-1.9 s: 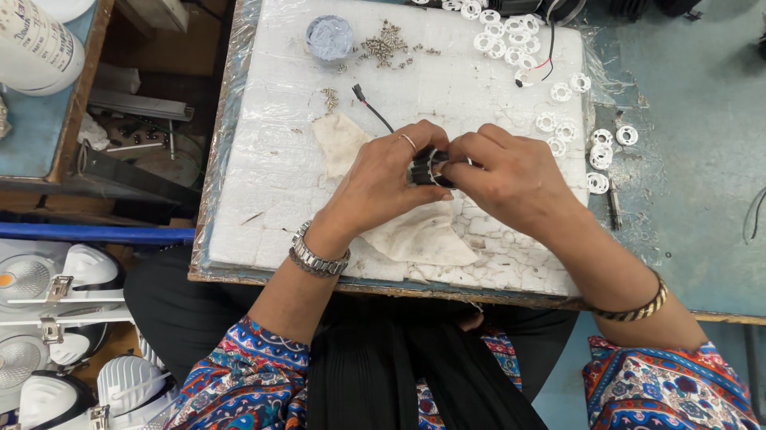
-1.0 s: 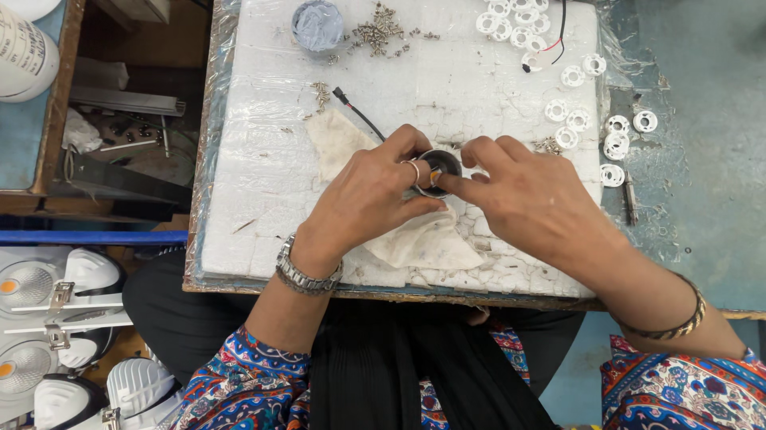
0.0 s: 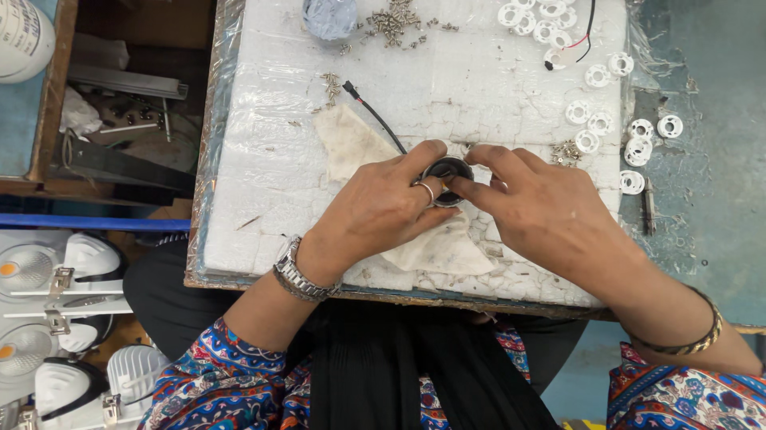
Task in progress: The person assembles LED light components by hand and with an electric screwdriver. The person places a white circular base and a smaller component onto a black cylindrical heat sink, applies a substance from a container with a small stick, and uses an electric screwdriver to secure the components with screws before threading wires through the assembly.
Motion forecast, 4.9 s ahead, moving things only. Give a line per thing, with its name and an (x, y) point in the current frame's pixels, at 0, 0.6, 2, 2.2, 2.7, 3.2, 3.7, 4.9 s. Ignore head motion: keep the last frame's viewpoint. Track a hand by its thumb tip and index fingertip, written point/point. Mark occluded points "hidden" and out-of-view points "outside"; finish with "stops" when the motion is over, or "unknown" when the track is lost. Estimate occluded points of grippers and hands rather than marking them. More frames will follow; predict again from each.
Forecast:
black cylindrical finned heat sink: (446, 180) (446, 181) (456, 178) (451, 189) (445, 167) (538, 117) (549, 105) (551, 127)
left hand: (448, 217)/(432, 190) (448, 218)/(434, 193) (171, 317)/(132, 306) (176, 304)/(143, 296) (242, 339)/(223, 329) (492, 132)/(496, 112) (508, 134)/(504, 130) (516, 174)/(509, 162)
right hand: (504, 197)/(456, 180) (492, 197)/(452, 169) (456, 209)/(468, 179) (443, 218)/(460, 186) (436, 194)/(453, 161) (555, 128)/(553, 59) (592, 96)/(546, 50) (572, 165)/(579, 72)

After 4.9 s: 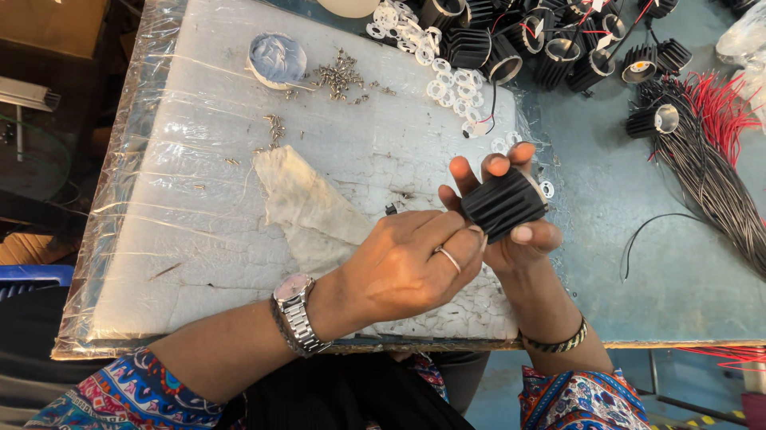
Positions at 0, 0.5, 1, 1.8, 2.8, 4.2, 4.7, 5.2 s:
black cylindrical finned heat sink: (503, 204) (507, 204) (500, 211) (422, 204) (419, 203) (406, 209) stops
white square LED chip with wires: hidden (552, 210) (522, 237) (459, 204) (445, 200) (433, 190) (441, 195) (435, 220)
left hand: (476, 246)/(474, 237) (461, 237)/(466, 223) (450, 211)/(454, 203) (380, 198)/(413, 176) (420, 226)/(453, 187) (405, 225)/(425, 193) (398, 242)/(438, 170) (398, 247)/(429, 191)
right hand: (514, 236)/(521, 159) (499, 234)/(529, 162) (466, 226)/(524, 173) (411, 239)/(440, 149) (421, 227)/(452, 169) (434, 200)/(431, 185) (423, 211)/(437, 188) (415, 218)/(427, 210)

